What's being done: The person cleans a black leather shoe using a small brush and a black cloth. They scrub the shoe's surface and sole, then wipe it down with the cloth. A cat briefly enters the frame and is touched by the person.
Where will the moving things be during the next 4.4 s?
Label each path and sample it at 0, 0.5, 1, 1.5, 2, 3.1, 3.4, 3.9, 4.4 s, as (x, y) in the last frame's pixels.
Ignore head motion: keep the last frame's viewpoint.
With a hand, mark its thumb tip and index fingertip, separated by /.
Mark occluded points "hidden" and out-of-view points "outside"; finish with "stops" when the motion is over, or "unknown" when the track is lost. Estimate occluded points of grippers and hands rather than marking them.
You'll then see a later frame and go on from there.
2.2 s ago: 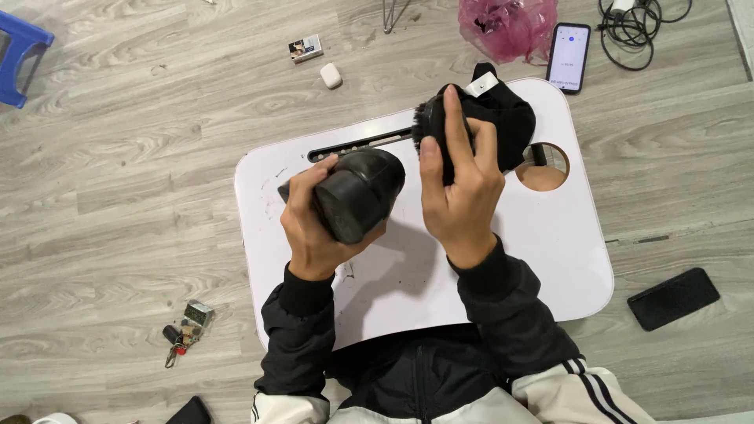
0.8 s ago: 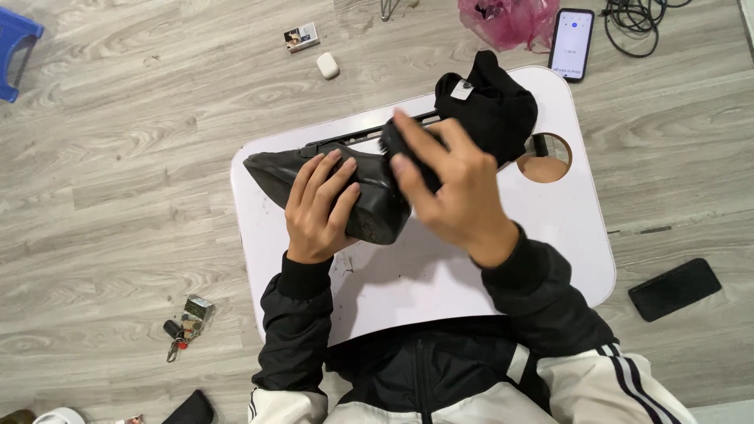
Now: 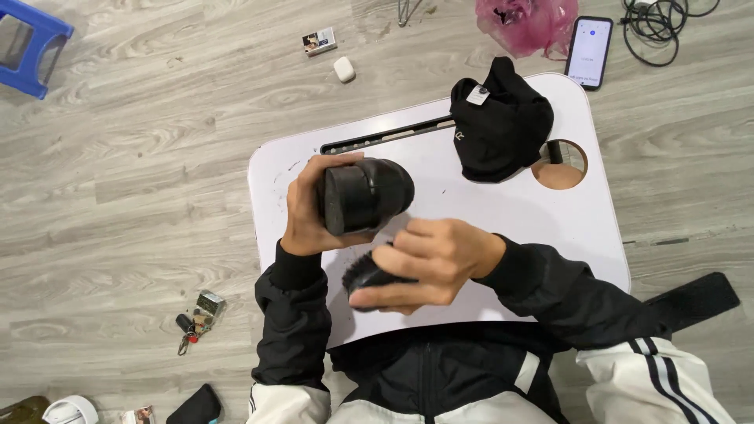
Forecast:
black leather shoe: (363, 196) (347, 206) (356, 202) (354, 183) (348, 181) (337, 222) (339, 190) (296, 220) (333, 197)
small black oval shoe brush: (377, 273) (396, 195) (402, 138) (375, 224) (368, 247) (377, 170) (381, 244) (445, 216) (468, 214)
black cloth with white tag: (501, 124) (501, 124) (501, 124) (501, 124) (501, 124) (501, 124) (501, 124) (501, 124) (447, 119)
left hand: (384, 222)/(343, 161) (379, 225)/(336, 170) (376, 223)/(326, 169) (366, 215)/(326, 154) (372, 209)/(322, 155) (368, 225)/(308, 199) (381, 209)/(309, 169) (341, 237)/(270, 203) (369, 202)/(346, 180)
right hand: (381, 303)/(347, 293) (387, 223)/(360, 180) (387, 153)/(369, 121) (370, 213)/(344, 241) (366, 256)/(337, 259) (363, 188)/(342, 154) (393, 258)/(354, 263) (430, 226)/(427, 188) (452, 109)/(449, 98)

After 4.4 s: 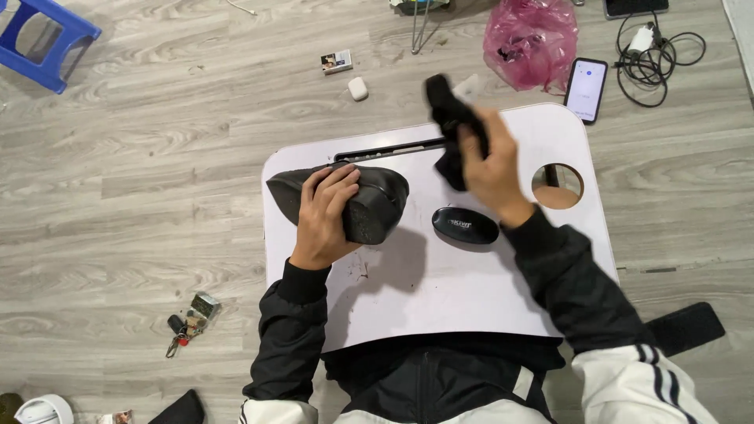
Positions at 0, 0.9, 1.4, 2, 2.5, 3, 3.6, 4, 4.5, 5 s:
black leather shoe: (344, 200) (321, 202) (352, 190) (333, 213) (352, 168) (386, 180) (390, 185) (401, 186) (400, 185) (393, 191)
small black oval shoe brush: (465, 226) (465, 226) (465, 226) (465, 226) (465, 226) (465, 226) (465, 226) (414, 264) (399, 202) (378, 229)
black cloth with white tag: (457, 132) (364, 181) (407, 139) (330, 175) (475, 169) (484, 167) stops
left hand: (377, 208)/(358, 184) (362, 206)/(346, 201) (390, 208)/(324, 165) (380, 209)/(347, 176) (380, 191)/(297, 156) (352, 218)/(321, 193) (338, 224)/(355, 197) (346, 227)/(356, 209) (346, 236)/(358, 210) (340, 238)/(355, 219)
right hand: (460, 127)/(457, 117) (385, 190)/(373, 173) (406, 171)/(406, 152) (350, 190)/(334, 175) (472, 180)/(474, 163) (430, 181)/(388, 157) (439, 205)/(411, 173) (407, 288)/(401, 244) (382, 215)/(379, 189) (370, 244)/(356, 223)

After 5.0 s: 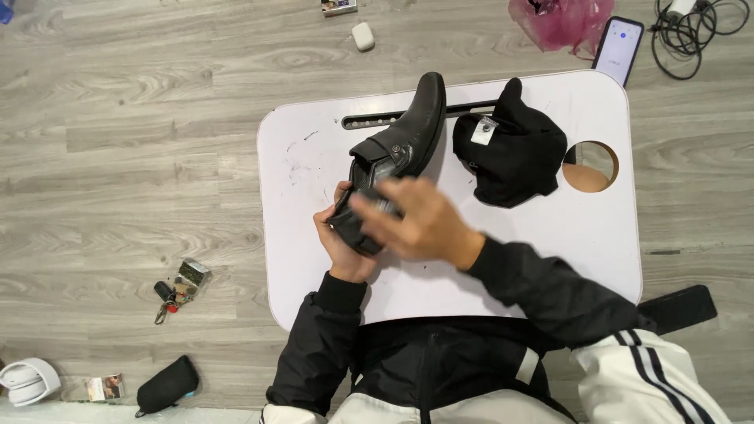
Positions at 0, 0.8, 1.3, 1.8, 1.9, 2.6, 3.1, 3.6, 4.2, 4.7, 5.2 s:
black leather shoe: (392, 157) (353, 208) (358, 213) (352, 220) (352, 216) (384, 159) (366, 199) (357, 173) (397, 132) (409, 129) (395, 145)
small black oval shoe brush: (381, 207) (401, 157) (370, 213) (380, 196) (380, 197) (431, 90) (423, 88) (445, 233) (453, 251) stops
black cloth with white tag: (510, 146) (510, 146) (510, 146) (510, 146) (510, 146) (510, 146) (510, 146) (510, 146) (454, 166) (376, 186) (451, 24)
left hand: (331, 209)/(347, 186) (286, 234)/(313, 210) (293, 245)/(315, 220) (290, 251)/(312, 223) (289, 244)/(311, 219) (325, 200)/(342, 170) (294, 230)/(319, 206) (293, 207)/(315, 176) (335, 173)/(352, 142) (336, 183)/(359, 148) (332, 184)/(358, 150)
right hand: (369, 221)/(354, 198) (380, 181)/(367, 146) (347, 238)/(331, 207) (367, 215)/(353, 189) (369, 215)/(351, 191) (410, 102)/(408, 70) (407, 90)/(403, 66) (427, 249)/(420, 227) (462, 176)/(454, 152) (385, 182)/(376, 182) (455, 13)/(457, 3)

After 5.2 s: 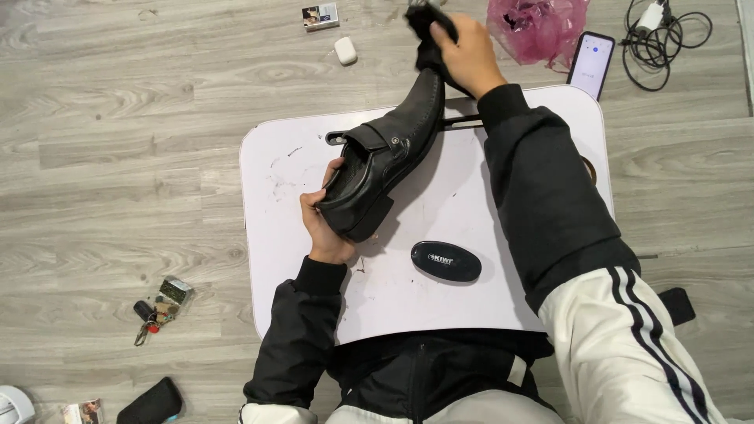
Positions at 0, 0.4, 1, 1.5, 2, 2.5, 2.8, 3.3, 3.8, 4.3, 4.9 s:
black leather shoe: (382, 155) (386, 147) (375, 161) (382, 144) (379, 165) (386, 167) (395, 174) (399, 177) (408, 168) (404, 159) (406, 168)
small black oval shoe brush: (445, 261) (445, 261) (445, 261) (445, 261) (445, 261) (445, 261) (437, 254) (452, 112) (494, 157) (487, 155) (457, 103)
black cloth with white tag: (434, 41) (330, 239) (441, 90) (324, 242) (423, 92) (476, 178) (512, 164) stops
left hand: (320, 194)/(345, 160) (322, 188)/(339, 159) (311, 191)/(336, 163) (318, 193)/(344, 165) (322, 195)/(346, 165) (322, 201)/(344, 165) (333, 203)/(352, 167) (343, 230)/(367, 190) (399, 190)/(392, 192) (354, 148)/(397, 140) (333, 170)/(411, 149)
right hand: (436, 31)/(438, 22) (324, 254)/(308, 253) (443, 80)/(425, 62) (313, 262)/(303, 258) (426, 79)/(415, 65) (462, 184)/(469, 150) (431, 262)/(413, 240) (440, 116)/(448, 79) (483, 156)/(497, 114) (483, 155)/(500, 117) (440, 105)/(454, 65)

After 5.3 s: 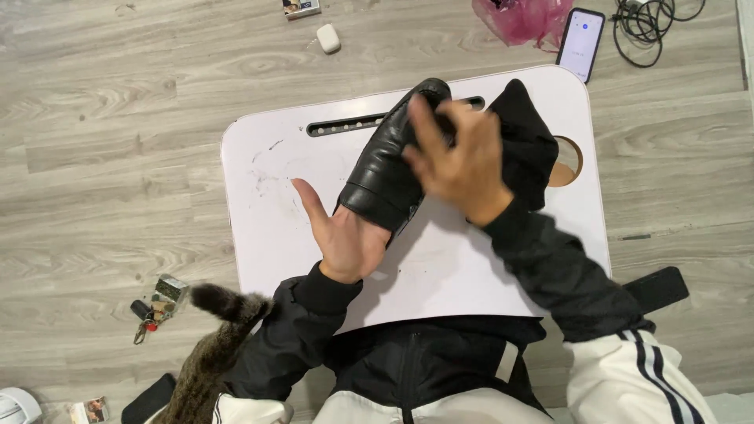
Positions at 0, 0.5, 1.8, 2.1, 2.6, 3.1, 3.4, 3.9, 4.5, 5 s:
black leather shoe: (386, 165) (389, 175) (373, 159) (370, 158) (369, 144) (357, 132) (352, 130) (368, 149) (380, 163) (373, 174)
small black oval shoe brush: (438, 125) (423, 87) (477, 24) (477, 24) (477, 24) (470, 40) (504, 22) (509, 158) (365, 253) (375, 219)
left hand: (293, 188)/(386, 149) (291, 197)/(388, 149) (274, 194)/(362, 143) (270, 192)/(359, 141) (266, 169)/(354, 132) (260, 155)/(343, 126) (252, 155)/(339, 122) (269, 175)/(359, 131) (277, 182)/(375, 157) (277, 192)/(380, 156)
right hand: (403, 141)/(416, 97) (397, 98)/(398, 53) (519, 82)/(514, 80) (547, 64)/(545, 67) (544, 37)/(536, 23) (473, 67)/(471, 31) (511, 45)/(513, 28) (516, 177)/(518, 120) (360, 264)/(365, 208) (383, 213)/(386, 169)

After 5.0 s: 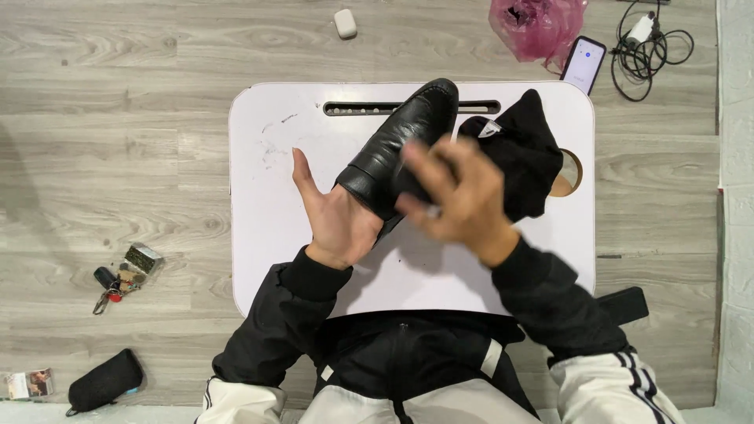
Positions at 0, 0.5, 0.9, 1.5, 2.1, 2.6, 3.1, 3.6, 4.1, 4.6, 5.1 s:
black leather shoe: (391, 151) (384, 154) (392, 152) (383, 122) (400, 119) (396, 124) (377, 149) (386, 130) (376, 114) (380, 122) (386, 136)
small black oval shoe brush: (422, 179) (398, 171) (530, 53) (438, 221) (438, 221) (438, 221) (438, 221) (438, 221) (438, 221) (433, 220) (421, 185)
black cloth with white tag: (518, 153) (518, 153) (518, 153) (503, 148) (391, 198) (366, 170) (363, 125) (385, 146) (492, 90) (502, 164) (502, 164)
left hand: (293, 157)/(397, 135) (312, 180)/(402, 171) (295, 183)/(382, 137) (275, 152)/(363, 104) (290, 147)/(381, 118) (277, 158)/(380, 136) (310, 182)/(386, 131) (289, 182)/(381, 133) (246, 174)/(351, 99) (260, 163)/(360, 108) (262, 181)/(367, 130)
right hand: (396, 192)/(408, 146) (367, 194)/(373, 139) (505, 51)/(537, 11) (465, 163)/(495, 123) (376, 196)/(381, 196) (384, 162)/(365, 153) (355, 130)/(353, 108) (399, 164)/(381, 139) (481, 88)/(485, 69) (415, 229)/(401, 209) (385, 200)/(388, 178)

